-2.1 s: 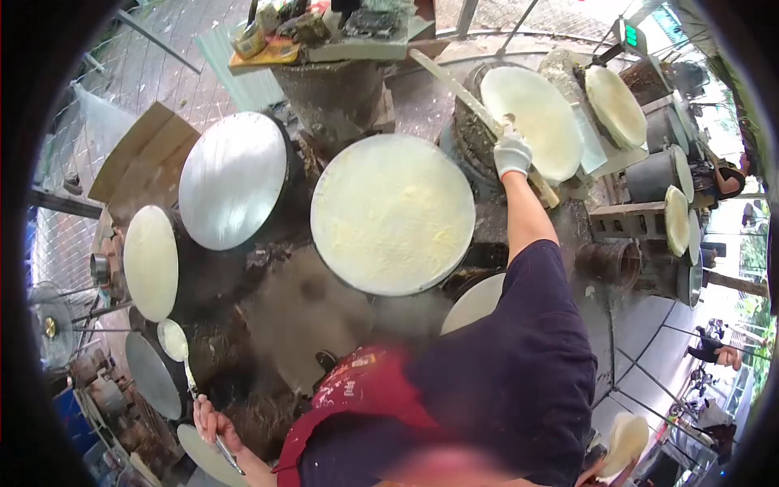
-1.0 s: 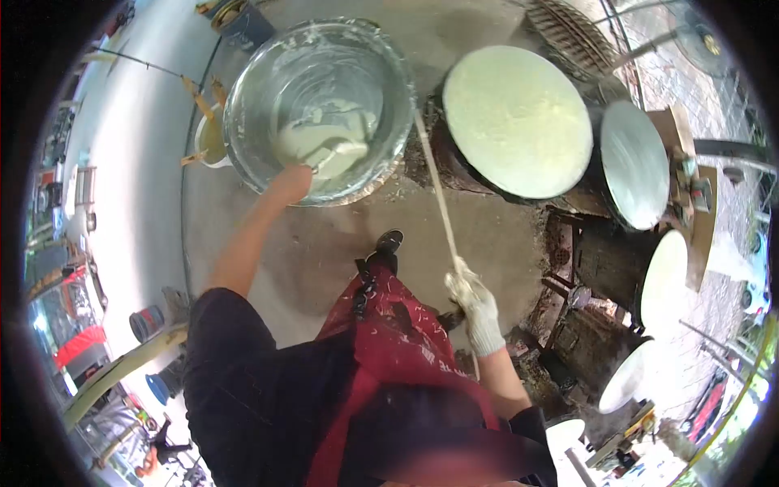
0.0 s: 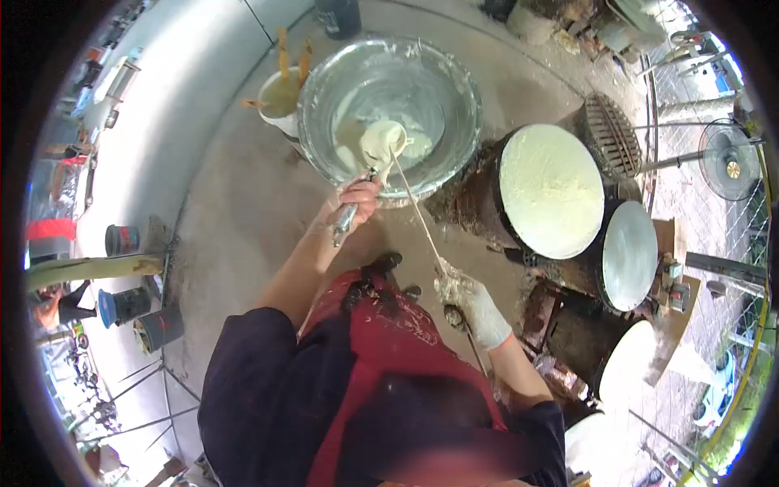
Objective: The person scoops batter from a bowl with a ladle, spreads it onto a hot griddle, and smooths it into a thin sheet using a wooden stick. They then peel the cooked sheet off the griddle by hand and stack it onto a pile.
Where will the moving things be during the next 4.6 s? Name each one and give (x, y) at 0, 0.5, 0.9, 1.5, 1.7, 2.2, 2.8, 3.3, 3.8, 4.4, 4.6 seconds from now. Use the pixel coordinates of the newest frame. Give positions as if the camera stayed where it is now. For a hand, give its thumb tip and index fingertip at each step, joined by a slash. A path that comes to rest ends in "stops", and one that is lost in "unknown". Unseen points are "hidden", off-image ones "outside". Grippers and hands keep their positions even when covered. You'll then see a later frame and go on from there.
metal ladle: (372, 170) outside (403, 25) (685, 253) (685, 272) (671, 233) (646, 217) (633, 221) (635, 241) (621, 216) (625, 219)
long wooden spreading stick: (436, 253) (531, 141) (549, 222) (634, 345) (651, 325) (639, 293) (651, 285) (647, 273) (648, 272) (647, 266) (649, 278)
left hand: (361, 174)/(372, 180) (278, 25)/(303, 25) (406, 54)/(408, 68) (676, 250)/(679, 260) (680, 275)/(676, 282) (658, 250)/(654, 243) (636, 244)/(629, 240) (627, 249)/(620, 250) (630, 265)/(627, 270) (616, 238)/(610, 237) (618, 237)/(612, 233)
right hand: (445, 285)/(439, 269) (503, 250)/(522, 211) (529, 272)/(548, 254) (621, 359)/(627, 355) (635, 342)/(641, 337) (638, 297)/(634, 295) (644, 299)/(640, 294) (647, 290)/(644, 283) (654, 289)/(651, 283) (653, 284)/(649, 276) (656, 292)/(654, 282)

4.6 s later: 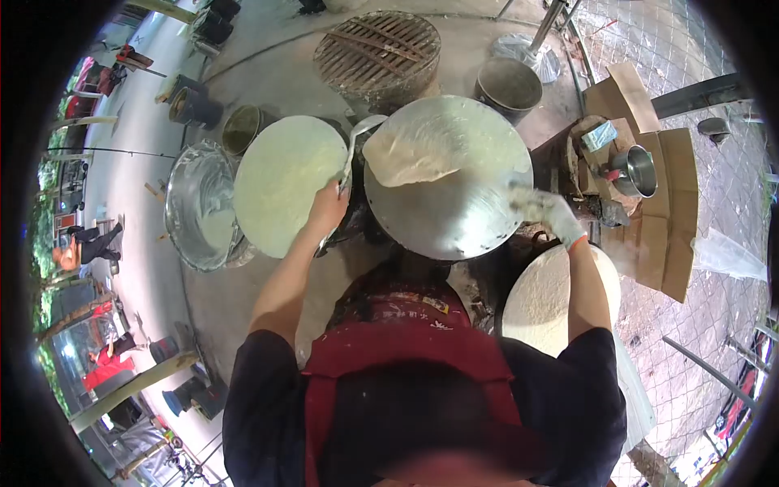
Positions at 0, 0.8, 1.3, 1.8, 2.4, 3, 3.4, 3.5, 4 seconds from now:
metal ladle: (349, 158) (297, 206) (255, 222) (290, 250) (314, 253) (365, 242) (466, 167) (453, 184) (411, 198)
long wooden spreading stick: (493, 189) (384, 227) (402, 247) (424, 262) (509, 212) (490, 271) (497, 270) (467, 270) (432, 247)
left hand: (345, 189)/(338, 190) (290, 247)/(288, 246) (256, 255)/(256, 262) (296, 284)/(297, 290) (321, 293)/(320, 300) (367, 271)/(366, 277) (457, 184)/(449, 191) (444, 200)/(438, 205) (401, 199)/(401, 206)
right hand: (522, 203)/(515, 189) (375, 249)/(374, 243) (388, 254)/(390, 258) (441, 285)/(448, 290) (513, 232)/(525, 231) (494, 288)/(485, 286) (490, 299)/(489, 288) (459, 298)/(454, 289) (431, 277)/(425, 274)

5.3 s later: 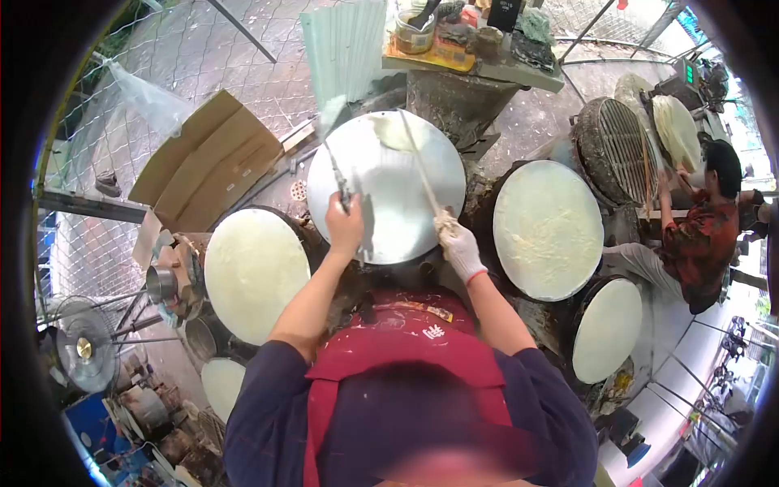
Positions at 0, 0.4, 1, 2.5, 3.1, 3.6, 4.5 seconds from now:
metal ladle: (335, 164) (273, 213) (273, 255) (329, 265) (268, 299) (276, 335) (329, 318)
long wooden spreading stick: (430, 195) (401, 201) (433, 169) (423, 201) (344, 269) (388, 265) (452, 191)
left hand: (355, 197)/(349, 198) (288, 242)/(290, 248) (295, 279)/(299, 286) (339, 301)/(331, 303) (290, 333)/(292, 334) (300, 358)/(304, 361) (356, 344)/(360, 349)
right hand: (443, 226)/(440, 219) (415, 219)/(412, 212) (451, 180)/(444, 177) (449, 195)/(444, 197) (347, 281)/(352, 279) (402, 283)/(411, 283) (463, 210)/(472, 198)

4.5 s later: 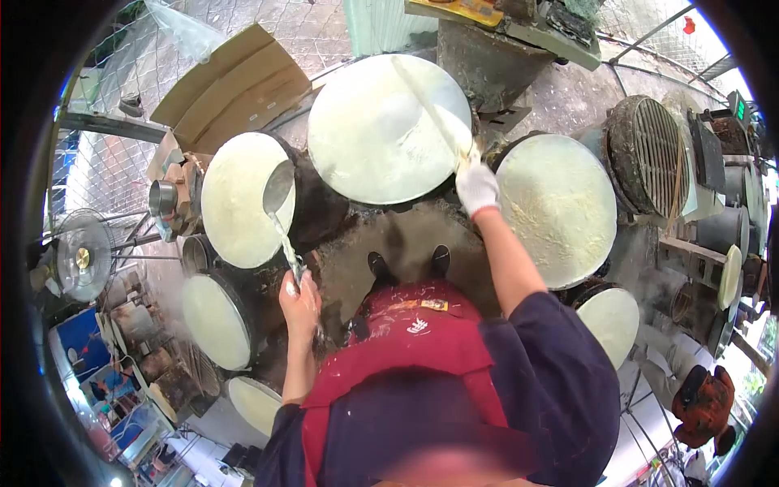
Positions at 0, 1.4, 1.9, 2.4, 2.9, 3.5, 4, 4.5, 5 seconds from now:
metal ladle: (285, 239) (297, 209) (350, 143) (342, 203) (280, 254) (296, 340) (337, 366) (364, 374) (356, 415)
long wooden spreading stick: (453, 140) (457, 173) (478, 182) (383, 229) (397, 212) (525, 342) (526, 360) (521, 306) (487, 218)
left hand: (305, 271)/(310, 278) (316, 235)/(318, 243) (358, 156)/(356, 162) (343, 203)/(343, 211) (275, 282)/(288, 283) (288, 354)/(302, 357) (325, 376)/(341, 382) (352, 390)/(372, 391) (362, 425)/(376, 425)
right hand: (461, 162)/(474, 153) (471, 182)/(464, 174) (477, 218)/(474, 208) (398, 247)/(389, 244) (424, 226)/(420, 214) (508, 367)/(521, 360) (510, 393)/(521, 388) (520, 338)/(530, 320) (502, 255)/(517, 230)

